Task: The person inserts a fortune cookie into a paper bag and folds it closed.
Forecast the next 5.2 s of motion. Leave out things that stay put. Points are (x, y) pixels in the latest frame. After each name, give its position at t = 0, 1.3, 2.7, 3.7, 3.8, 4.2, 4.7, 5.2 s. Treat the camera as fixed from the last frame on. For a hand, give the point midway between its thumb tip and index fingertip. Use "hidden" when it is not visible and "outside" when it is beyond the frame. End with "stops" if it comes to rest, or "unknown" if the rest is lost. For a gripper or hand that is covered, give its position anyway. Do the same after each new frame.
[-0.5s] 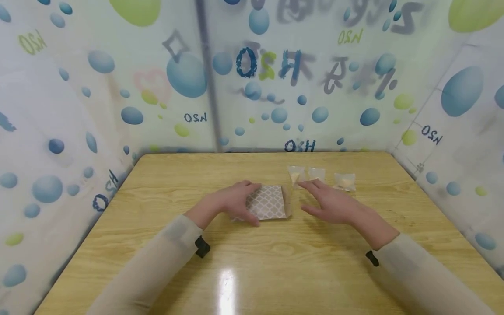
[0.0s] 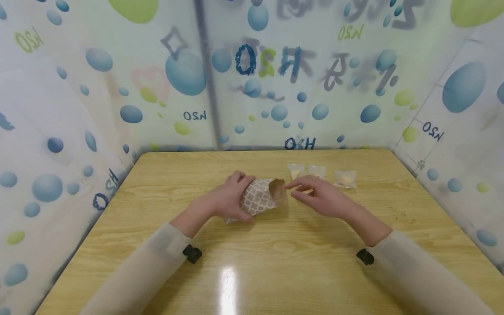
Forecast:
wrapped fortune cookie: (346, 179) (345, 179) (329, 177) (287, 189) (286, 189) (280, 189) (279, 191) (279, 194)
right hand: (285, 192) (341, 171) (325, 173) (282, 189) (281, 189) (285, 183) (280, 191) (276, 194)

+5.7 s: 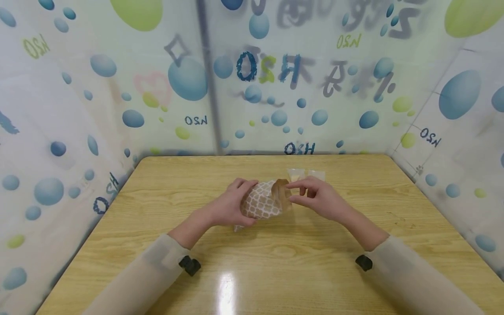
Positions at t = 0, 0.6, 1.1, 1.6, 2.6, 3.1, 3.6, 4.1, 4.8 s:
wrapped fortune cookie: (317, 175) (317, 175) (315, 183) (322, 190) (319, 192) (305, 191) (293, 198) (287, 197) (283, 196)
right hand: (284, 194) (319, 180) (312, 180) (313, 187) (312, 187) (302, 184) (289, 191) (286, 190) (284, 187)

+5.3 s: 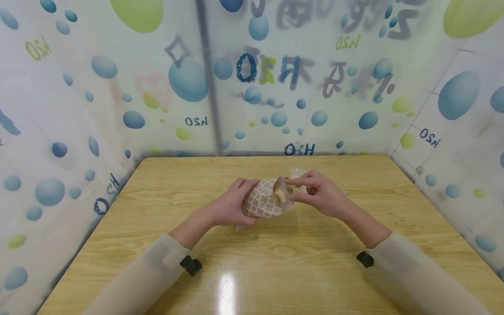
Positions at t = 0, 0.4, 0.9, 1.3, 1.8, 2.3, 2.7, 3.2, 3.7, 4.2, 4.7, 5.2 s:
wrapped fortune cookie: (298, 174) (298, 174) (298, 174) (298, 174) (298, 174) (298, 174) (297, 180) (297, 184) (306, 198) (310, 193) (295, 198) (284, 196)
right hand: (285, 191) (284, 190) (281, 194) (281, 195) (283, 197) (302, 186) (297, 177) (294, 184) (298, 195) (303, 190) (294, 193) (284, 190)

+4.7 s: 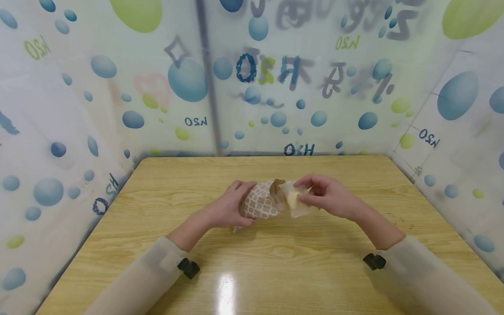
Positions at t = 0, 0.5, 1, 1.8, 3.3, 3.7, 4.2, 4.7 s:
patterned brown paper bag: (261, 200) (261, 202) (259, 203) (259, 201) (261, 202) (261, 199) (269, 193) (272, 200)
wrapped fortune cookie: (295, 199) (284, 197) (282, 197) (278, 198) (278, 199) (276, 193) (276, 185) (276, 187)
left hand: (251, 202) (251, 203) (250, 204) (250, 203) (252, 203) (250, 200) (260, 194) (262, 188)
right hand: (293, 194) (283, 191) (281, 190) (284, 190) (274, 197) (278, 183) (273, 182) (276, 189)

